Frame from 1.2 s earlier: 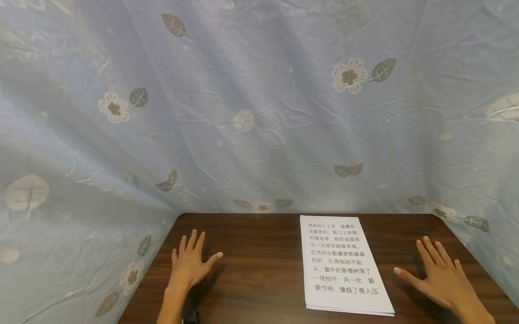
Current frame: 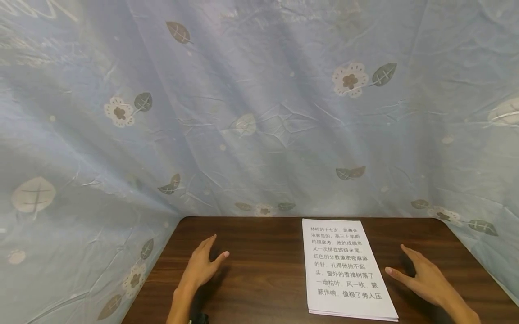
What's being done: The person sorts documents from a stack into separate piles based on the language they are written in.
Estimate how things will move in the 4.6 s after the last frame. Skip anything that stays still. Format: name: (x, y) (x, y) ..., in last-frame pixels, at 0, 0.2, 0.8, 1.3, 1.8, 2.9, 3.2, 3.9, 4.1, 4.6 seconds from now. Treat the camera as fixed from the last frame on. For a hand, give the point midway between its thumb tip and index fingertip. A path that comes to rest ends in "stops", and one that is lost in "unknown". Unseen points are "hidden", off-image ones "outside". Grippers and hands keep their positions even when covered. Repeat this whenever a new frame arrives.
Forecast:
stack of printed papers: (345, 267) (345, 267) (345, 267) (345, 267) (339, 267) (314, 265) (307, 266) stops
sheet with Chinese text: (345, 265) (345, 265) (345, 265) (345, 266) (339, 265) (314, 264) (307, 264) (302, 263) stops
left hand: (221, 243) (222, 243) (227, 240) (231, 239) (238, 239) (246, 238) (250, 239) (266, 241) (269, 242) (270, 247)
right hand: (393, 255) (391, 256) (378, 255) (371, 255) (366, 255) (341, 256) (334, 256) (329, 254) (331, 252) (333, 256)

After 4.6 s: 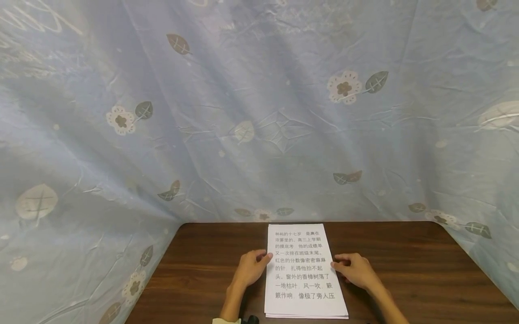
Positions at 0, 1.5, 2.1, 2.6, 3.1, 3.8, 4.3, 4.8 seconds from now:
sheet with Chinese text: (301, 267) (300, 265) (279, 266) (259, 267) (243, 270) (232, 274) stops
left hand: (269, 252) (268, 253) (247, 255) (228, 258) (212, 263) (202, 267) stops
right hand: (332, 260) (327, 257) (309, 262) (290, 263) (274, 265) (262, 270) (261, 271) (265, 269)

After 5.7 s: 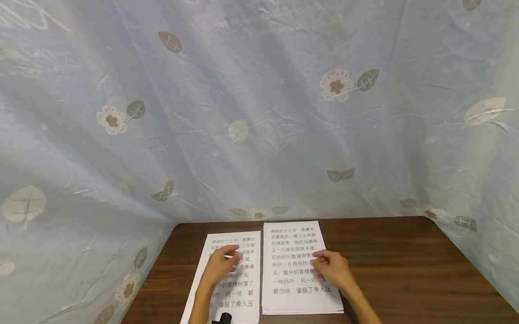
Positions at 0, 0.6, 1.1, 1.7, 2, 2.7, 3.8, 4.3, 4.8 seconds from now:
sheet with Chinese text: (297, 265) (297, 265) (297, 265) (297, 262) (295, 260) (292, 258) (252, 265) (236, 270) (229, 273)
left hand: (240, 250) (264, 249) (264, 253) (266, 256) (267, 253) (262, 251) (220, 260) (205, 266) (197, 268)
right hand: (311, 258) (329, 258) (328, 259) (326, 260) (325, 259) (321, 253) (283, 263) (266, 267) (259, 269)

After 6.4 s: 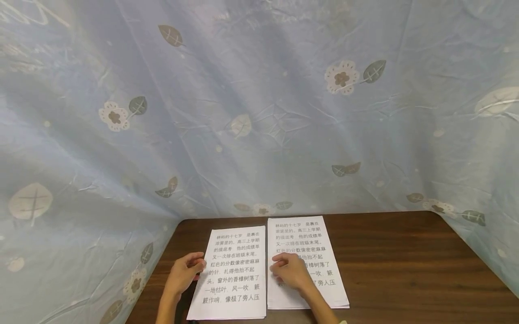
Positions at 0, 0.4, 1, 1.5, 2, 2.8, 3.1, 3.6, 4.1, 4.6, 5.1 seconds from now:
sheet with Chinese text: (302, 259) (302, 259) (302, 259) (302, 259) (302, 259) (302, 259) (303, 258) (298, 255) (280, 257) (263, 261) (245, 265)
left hand: (204, 258) (222, 253) (248, 248) (265, 246) (268, 251) (271, 250) (273, 250) (265, 249) (248, 252) (230, 256) (213, 263)
right hand: (271, 264) (295, 260) (321, 256) (335, 255) (331, 257) (331, 255) (331, 255) (327, 253) (310, 256) (295, 259) (277, 264)

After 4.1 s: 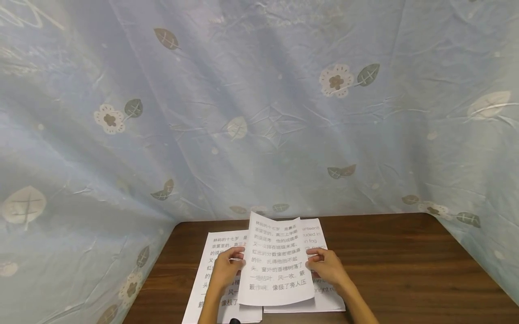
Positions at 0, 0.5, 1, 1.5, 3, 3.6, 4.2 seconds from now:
sheet with Chinese text: (276, 259) (259, 263) (241, 267) (231, 270) stops
left hand: (244, 254) (227, 259) (209, 265) (199, 268) (196, 269) (203, 263) (235, 255)
right hand: (305, 258) (291, 261) (273, 266) (261, 270) (260, 271) (278, 266) (302, 261)

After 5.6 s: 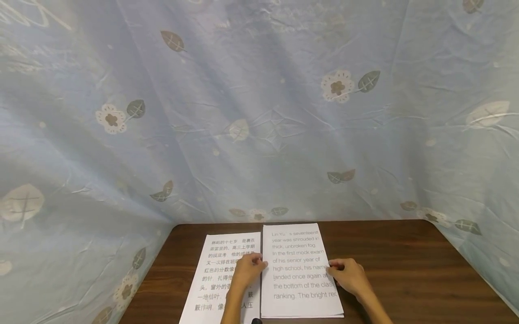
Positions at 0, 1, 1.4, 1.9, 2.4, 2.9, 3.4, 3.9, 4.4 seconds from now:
sheet with English text: (297, 267) (297, 267) (309, 265) (334, 264) (354, 267) (369, 270) (377, 273) stops
left hand: (264, 258) (266, 255) (276, 254) (298, 253) (315, 255) (332, 259) (338, 261) (338, 263) (328, 257)
right hand: (326, 265) (326, 262) (338, 261) (364, 261) (384, 265) (399, 268) (408, 271) (408, 273) (410, 269)

